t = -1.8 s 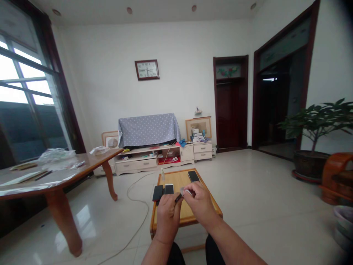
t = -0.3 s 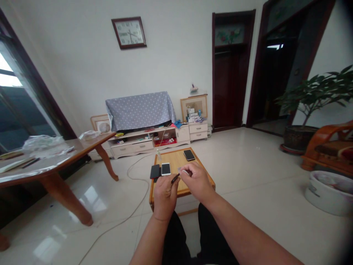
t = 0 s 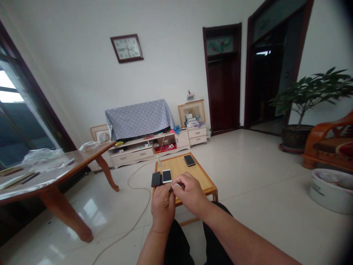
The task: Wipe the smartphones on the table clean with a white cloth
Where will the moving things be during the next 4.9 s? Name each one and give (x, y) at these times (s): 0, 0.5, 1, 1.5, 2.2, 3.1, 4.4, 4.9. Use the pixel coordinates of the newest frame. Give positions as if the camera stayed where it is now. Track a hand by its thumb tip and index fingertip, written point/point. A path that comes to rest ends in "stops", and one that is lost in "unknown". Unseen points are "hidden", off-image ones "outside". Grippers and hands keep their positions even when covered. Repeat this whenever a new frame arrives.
black smartphone: (172, 190) (172, 189) (174, 189) (173, 192) (173, 196) (176, 197) (182, 185) (184, 179)
small white cloth: (176, 185) (183, 178) (182, 180) (176, 184) (174, 185) (185, 179) (190, 175) (180, 187)
right hand: (178, 184)/(176, 185) (180, 182)/(178, 183) (180, 180)/(179, 180) (178, 183)/(177, 185) (175, 185)/(174, 187) (183, 180)/(183, 182) (188, 176)/(188, 176) (184, 185)/(183, 185)

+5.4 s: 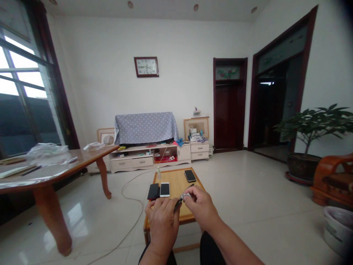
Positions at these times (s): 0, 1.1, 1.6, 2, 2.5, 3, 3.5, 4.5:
black smartphone: (181, 201) (181, 198) (183, 199) (183, 200) (179, 204) (175, 205) (179, 200) (177, 207)
small white cloth: (186, 197) (188, 196) (188, 197) (197, 186) (181, 202) (178, 202) (192, 189) (183, 199)
right hand: (185, 199)/(184, 200) (188, 197)/(187, 198) (189, 198)/(187, 199) (195, 187)/(194, 188) (184, 202)/(182, 203) (182, 201)/(179, 202) (189, 189)/(188, 191) (184, 199)/(182, 201)

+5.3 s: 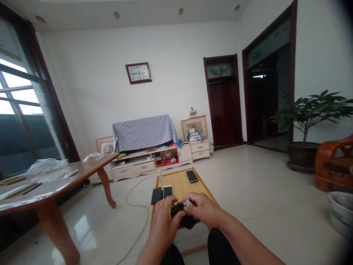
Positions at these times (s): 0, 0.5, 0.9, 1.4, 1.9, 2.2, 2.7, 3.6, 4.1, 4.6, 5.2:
black smartphone: (184, 215) (187, 213) (182, 202) (179, 206) (181, 204) (180, 206) (182, 201) (182, 205) (182, 205) (183, 205) (182, 213)
small white cloth: (188, 203) (194, 196) (197, 187) (185, 198) (188, 195) (185, 197) (190, 190) (189, 196) (190, 195) (192, 194) (185, 205)
left hand: (181, 212)/(178, 204) (184, 207)/(181, 197) (181, 206)/(181, 205) (181, 208)/(183, 206) (182, 208)/(183, 205) (182, 208)/(184, 205) (182, 207)/(183, 205) (183, 209)/(184, 206) (183, 209)/(185, 207) (182, 210)/(184, 209) (183, 213)/(185, 216)
right hand: (186, 210)/(183, 207) (190, 198)/(188, 200) (195, 187)/(194, 185) (186, 196)/(186, 197) (188, 195)/(187, 197) (187, 195)/(186, 196) (190, 192)/(189, 193) (190, 195)/(188, 196) (190, 195)/(189, 196) (190, 195)/(189, 196) (188, 207)/(181, 205)

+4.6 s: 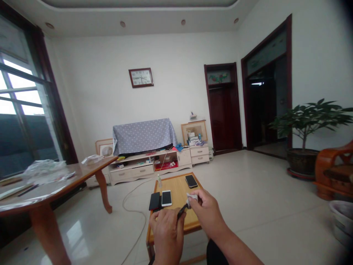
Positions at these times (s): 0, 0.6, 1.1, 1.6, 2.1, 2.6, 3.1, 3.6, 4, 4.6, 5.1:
black smartphone: (182, 210) (181, 218) (183, 223) (186, 218) (187, 205) (191, 201) (190, 200) (187, 205) (185, 208) (184, 209) (188, 206)
small white cloth: (191, 199) (184, 210) (187, 212) (193, 201) (204, 189) (206, 186) (206, 187) (196, 196) (190, 202) (194, 197) (201, 193)
left hand: (182, 215)/(183, 214) (182, 219)/(184, 221) (184, 221)/(183, 222) (187, 213)/(183, 213) (179, 204)/(180, 201) (186, 209)/(186, 204) (187, 209)/(188, 205) (186, 211)/(188, 206) (184, 211)/(187, 209) (184, 213)/(186, 208) (186, 214)/(187, 209)
right hand: (190, 200)/(188, 201) (187, 213)/(180, 210) (189, 217)/(185, 217) (192, 206)/(191, 207) (202, 191)/(200, 192) (207, 182)/(206, 184) (202, 189)/(203, 191) (196, 194)/(196, 196) (191, 201)/(190, 202) (193, 197)/(193, 198) (198, 193)/(199, 195)

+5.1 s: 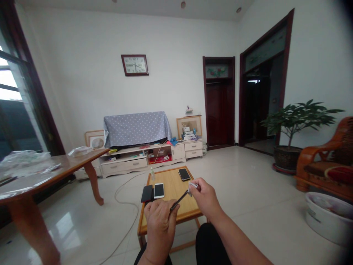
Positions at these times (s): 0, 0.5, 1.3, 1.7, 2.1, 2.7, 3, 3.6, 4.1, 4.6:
black smartphone: (179, 200) (181, 201) (180, 203) (180, 201) (176, 207) (174, 206) (176, 205) stops
small white cloth: (192, 187) (193, 187) (190, 190) (194, 188) (183, 195) (181, 193) (183, 193) (179, 199) (186, 193) (188, 192)
left hand: (177, 208)/(178, 203) (178, 210)/(181, 204) (179, 209)/(181, 204) (178, 209)/(179, 204) (177, 209)/(179, 206) (174, 209)/(176, 207) (176, 209)/(178, 208) (177, 209)/(179, 211) (178, 210)/(180, 207) (178, 211)/(180, 207)
right hand: (190, 187)/(190, 189) (192, 187)/(192, 189) (192, 188)/(191, 187) (193, 186)/(193, 187) (183, 197)/(182, 196) (182, 194)/(181, 194) (183, 194)/(182, 195) (180, 200)/(179, 199) (186, 193)/(185, 194) (187, 192)/(186, 193)

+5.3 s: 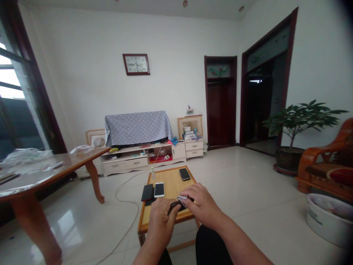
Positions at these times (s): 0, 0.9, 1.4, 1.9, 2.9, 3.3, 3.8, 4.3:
black smartphone: (178, 206) (180, 200) (179, 199) (176, 202) (174, 203) (175, 203) (176, 200) (175, 203)
small white cloth: (182, 199) (190, 189) (190, 188) (184, 192) (180, 195) (182, 193) (186, 190) (181, 194)
right hand: (185, 200)/(181, 197) (190, 189)/(186, 191) (187, 188)/(187, 190) (183, 193)/(183, 196) (181, 195)/(180, 197) (182, 193)/(182, 196) (184, 191)/(184, 194) (181, 194)/(181, 197)

